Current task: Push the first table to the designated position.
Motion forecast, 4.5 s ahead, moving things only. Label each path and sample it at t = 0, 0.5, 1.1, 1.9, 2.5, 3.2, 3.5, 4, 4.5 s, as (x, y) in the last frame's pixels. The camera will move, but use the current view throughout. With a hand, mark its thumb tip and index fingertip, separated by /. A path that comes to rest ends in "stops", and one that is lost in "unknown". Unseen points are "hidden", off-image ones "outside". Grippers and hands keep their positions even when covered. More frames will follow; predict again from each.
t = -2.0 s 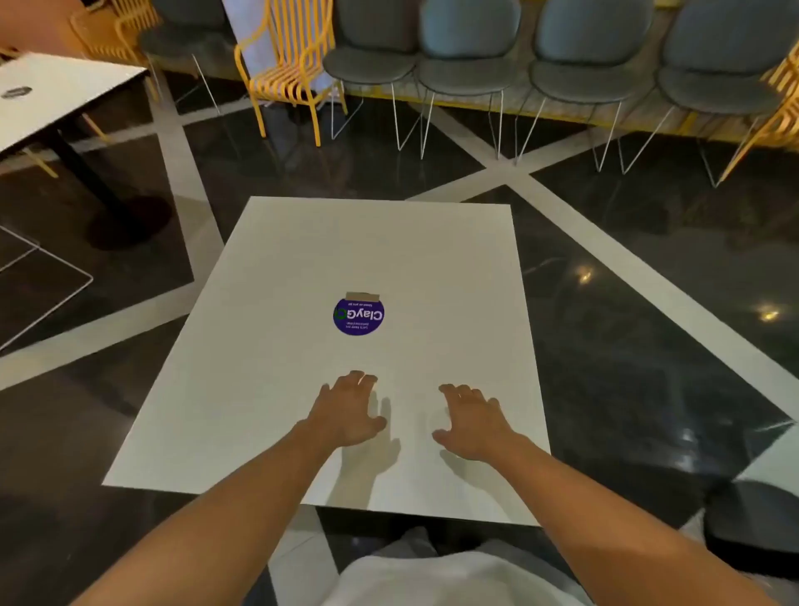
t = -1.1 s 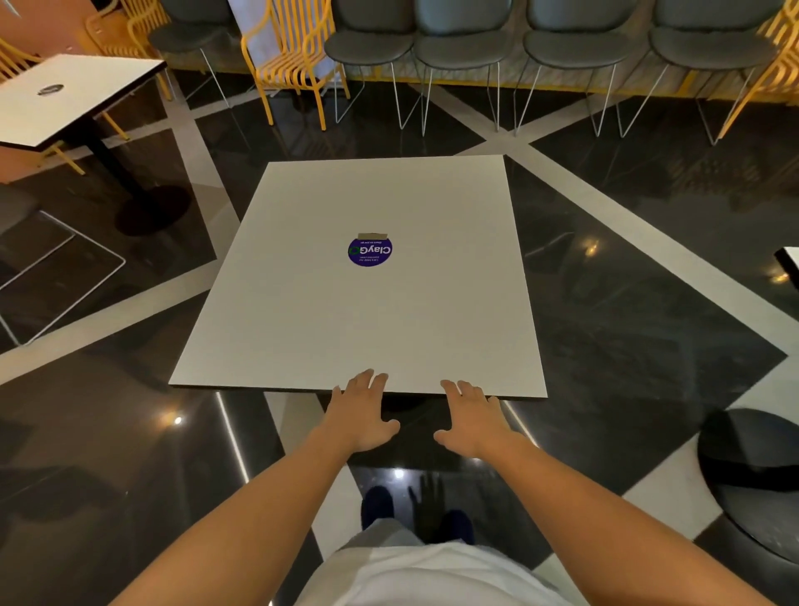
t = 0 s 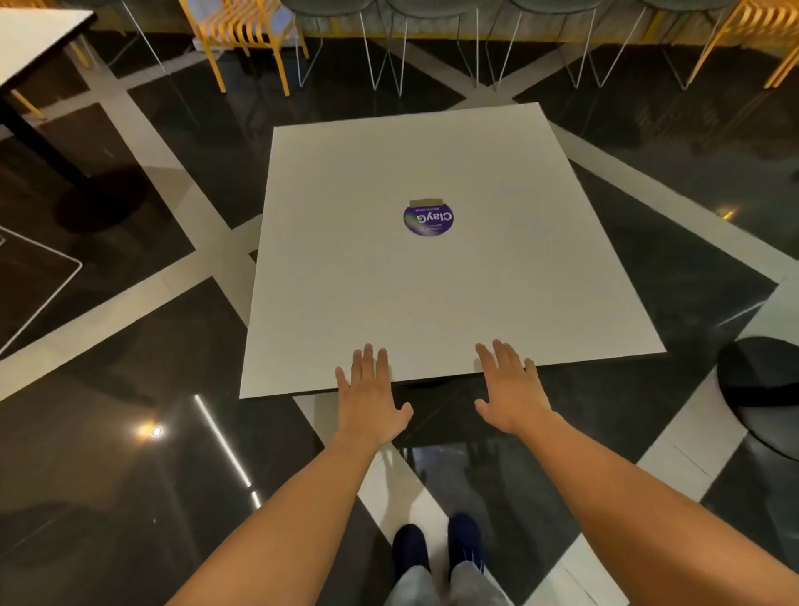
left hand: (411, 398)/(380, 345) (411, 387)/(388, 338) (376, 385)/(370, 327) (342, 374)/(340, 314) (350, 378)/(352, 320) (372, 387)/(376, 344) (403, 417)/(409, 376) (560, 489)/(563, 430) outside
right hand: (477, 397)/(483, 340) (488, 374)/(481, 324) (467, 370)/(458, 323) (429, 354)/(424, 322) (446, 360)/(437, 321) (421, 393)/(427, 342) (470, 440)/(484, 383) (612, 533)/(641, 472) outside

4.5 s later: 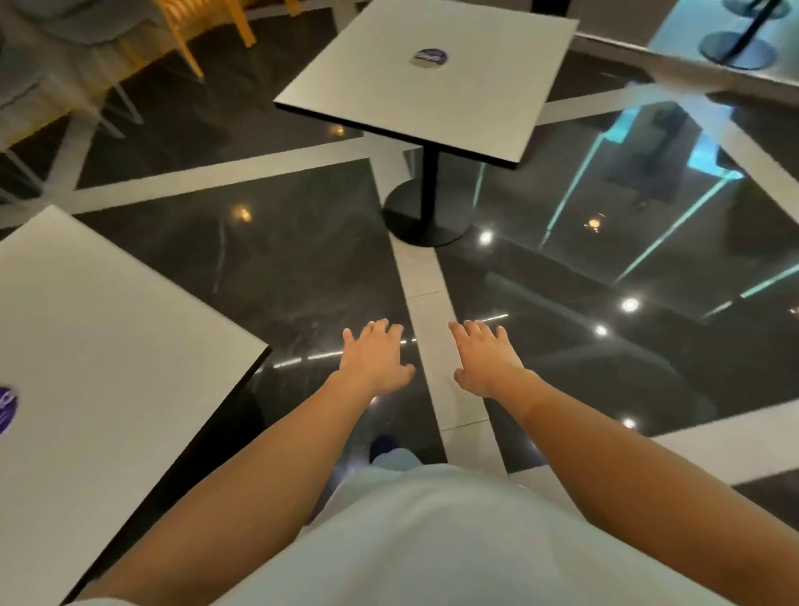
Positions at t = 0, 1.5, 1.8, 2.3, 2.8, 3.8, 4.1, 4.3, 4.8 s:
white square pedestal table with torn purple sticker: (429, 61) (429, 61) (429, 61) (429, 61) (432, 58) (417, 69) (417, 66) (417, 63) (413, 59)
left hand: (417, 363)/(403, 323) (600, 133)/(587, 112) (591, 96)/(568, 77) (547, 99)/(517, 83) (540, 114)/(509, 94) (498, 138)/(467, 121) (502, 138)/(471, 116) (509, 138)/(477, 115) (511, 127)/(480, 104)
right hand: (461, 368)/(458, 319) (631, 144)/(627, 113) (626, 98)/(611, 72) (574, 68)/(551, 51) (551, 83)/(531, 56) (538, 96)/(515, 77) (540, 90)/(517, 76) (539, 89)/(518, 68) (534, 75)/(510, 55)

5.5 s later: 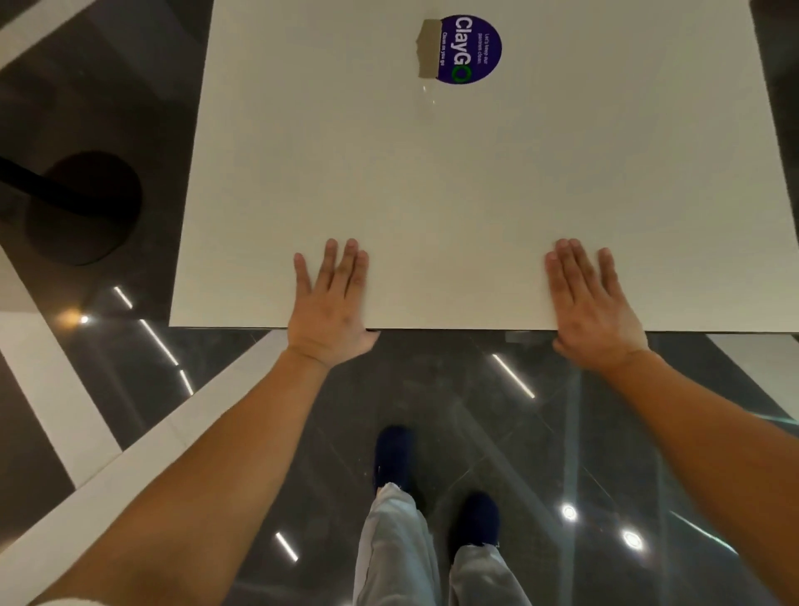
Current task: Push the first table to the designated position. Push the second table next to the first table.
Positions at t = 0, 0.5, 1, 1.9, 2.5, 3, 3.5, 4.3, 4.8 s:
white square pedestal table with torn purple sticker: (463, 65) (453, 56) (455, 54) (455, 54) (455, 54) (455, 54) (452, 57) (439, 75) (444, 101)
left hand: (377, 331)/(357, 253) (343, 320)/(327, 239) (406, 345)/(388, 276) (666, 423)/(577, 384) outside outside (739, 156)/(690, 139) (730, 159)/(662, 127) (721, 225)/(653, 198)
right hand: (563, 336)/(561, 254) (521, 330)/(526, 256) (514, 359)/(514, 286) (688, 343)/(623, 296) outside outside/(776, 199) (737, 49)/(687, 40) outside/(669, 26) (727, 77)/(677, 103)

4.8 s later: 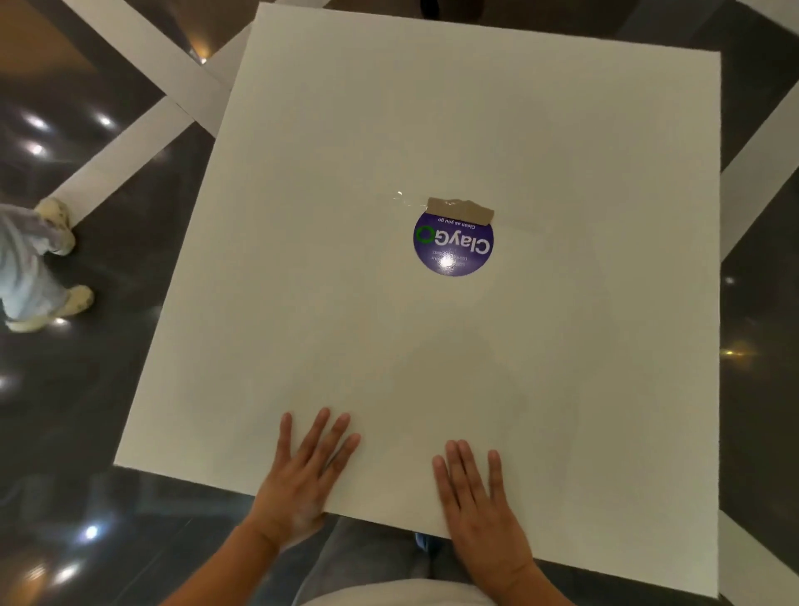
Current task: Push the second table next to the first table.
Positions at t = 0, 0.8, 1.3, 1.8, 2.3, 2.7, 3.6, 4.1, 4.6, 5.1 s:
white square pedestal table with torn purple sticker: (453, 241) (462, 235) (461, 236) (457, 231) (485, 229) stops
left hand: (332, 500)/(351, 431) (367, 522)/(392, 447) (374, 519)/(403, 456) (389, 533)/(391, 454) (370, 493)/(359, 442) (220, 431)/(219, 373) outside/(19, 256) outside/(1, 115) outside outside
right hand: (466, 493)/(447, 450) (518, 510)/(491, 459) (542, 508)/(503, 467) (501, 532)/(484, 465) (394, 499)/(410, 431) (245, 449)/(273, 386) (52, 307)/(87, 257) (29, 163)/(69, 134) (90, 1)/outside outside

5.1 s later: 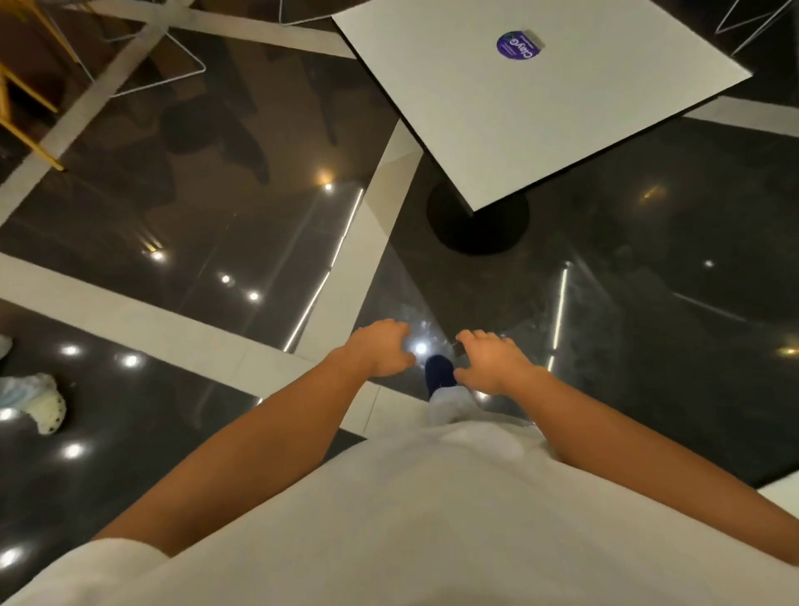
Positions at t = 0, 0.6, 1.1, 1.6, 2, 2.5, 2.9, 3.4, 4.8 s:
white square pedestal table with purple sticker: (519, 52) (519, 52) (519, 52) (519, 52) (519, 52) (519, 52) (519, 52) (516, 55) (511, 90)
left hand: (412, 362)/(405, 337) (392, 167)/(387, 154) (371, 79)/(381, 72) (375, 20)/(394, 18) outside/(417, 4) outside outside outside (516, 6)/outside
right hand: (458, 376)/(463, 341) (425, 184)/(430, 164) (393, 106)/(410, 96) (387, 50)/(413, 47) (396, 31)/(424, 36) (397, 11)/(417, 26) outside/(412, 7) (423, 3)/(431, 5) (450, 18)/(464, 13)

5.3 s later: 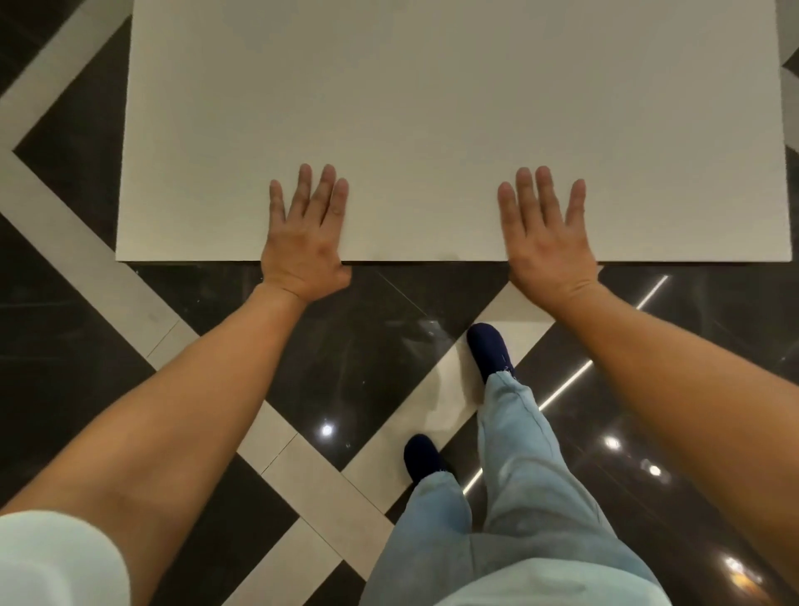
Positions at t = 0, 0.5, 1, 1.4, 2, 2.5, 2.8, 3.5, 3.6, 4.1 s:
white square pedestal table with purple sticker: (449, 69) (440, 23) outside outside outside outside outside outside stops
left hand: (344, 264)/(336, 180) (338, 214)/(326, 128) (372, 155)/(357, 64) (373, 92)/outside outside outside outside outside outside outside
right hand: (525, 241)/(515, 177) (510, 189)/(505, 134) (543, 115)/(539, 41) (541, 45)/outside outside outside outside outside outside outside

